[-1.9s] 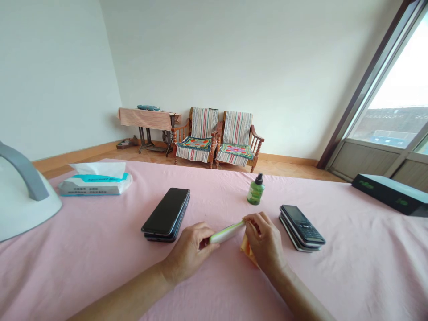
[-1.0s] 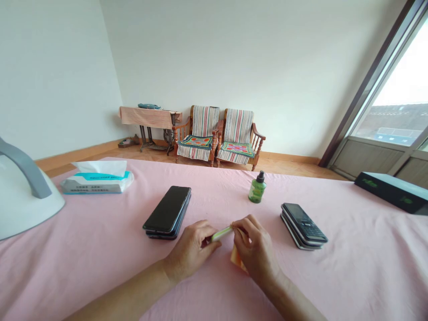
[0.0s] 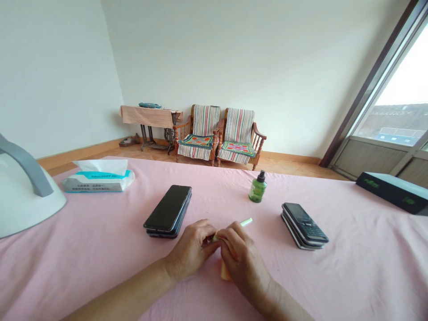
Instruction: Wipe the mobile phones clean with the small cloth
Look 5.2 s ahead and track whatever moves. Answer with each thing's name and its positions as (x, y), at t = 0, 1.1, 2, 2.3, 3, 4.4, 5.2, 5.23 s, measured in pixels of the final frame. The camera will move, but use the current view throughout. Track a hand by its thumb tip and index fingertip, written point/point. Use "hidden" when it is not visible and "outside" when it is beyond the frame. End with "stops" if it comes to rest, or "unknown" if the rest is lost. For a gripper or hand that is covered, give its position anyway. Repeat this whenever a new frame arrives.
small orange cloth: (225, 270) (229, 260) (219, 269) (222, 267) (241, 251) (257, 243) (247, 244) (245, 245)
left hand: (224, 240)/(216, 249) (225, 239)/(215, 250) (223, 238)/(215, 252) (223, 239)/(216, 250) (222, 240)/(215, 248) (221, 235)/(218, 241) stops
right hand: (225, 240)/(218, 245) (232, 233)/(224, 239) (218, 247)/(209, 246) (225, 240)/(216, 244) (240, 227)/(235, 227) (258, 216)/(253, 216) (250, 222)/(243, 222) (248, 223)/(241, 223)

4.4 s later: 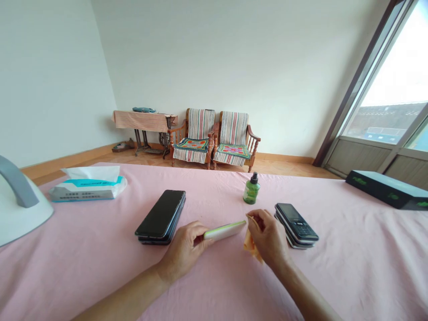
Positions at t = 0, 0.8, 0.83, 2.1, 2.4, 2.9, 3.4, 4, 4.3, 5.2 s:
small orange cloth: (251, 245) (241, 247) (239, 248) (231, 251) (239, 243) (231, 251) (235, 248) (237, 246) (235, 249) (239, 244)
right hand: (252, 218)/(247, 219) (244, 224)/(237, 224) (242, 225)/(235, 226) (234, 227)/(227, 226) (241, 220)/(235, 219) (232, 228)/(227, 228) (236, 225)/(231, 224) (242, 223)/(236, 221) (239, 227)/(233, 225) (244, 224)/(239, 222)

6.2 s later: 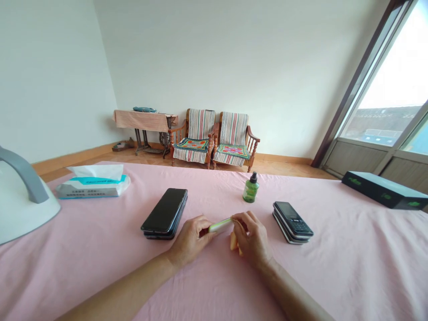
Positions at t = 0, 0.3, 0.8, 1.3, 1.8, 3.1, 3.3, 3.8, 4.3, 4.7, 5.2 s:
small orange cloth: (234, 243) (238, 240) (232, 245) (232, 240) (232, 239) (234, 241) (236, 239) (244, 235) (218, 244) (228, 237) (240, 237)
right hand: (239, 222)/(233, 221) (242, 221)/(236, 219) (236, 224)/(231, 224) (236, 222)/(230, 223) (237, 223)/(230, 224) (240, 224)/(234, 223) (241, 221)/(237, 220) (247, 214)/(241, 216) (225, 224)/(217, 226) (234, 221)/(226, 219) (246, 217)/(240, 220)

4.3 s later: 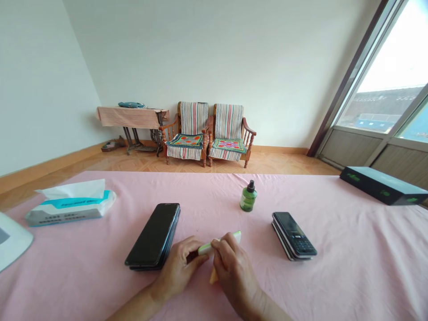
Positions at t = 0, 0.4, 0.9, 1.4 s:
light green mobile phone: (216, 244) (216, 246) (219, 243) (224, 240)
small orange cloth: (214, 276) (226, 265) (239, 261) (247, 255)
right hand: (221, 249)/(213, 252) (231, 245)/(223, 242) (244, 236)/(238, 240) (251, 232)/(245, 233)

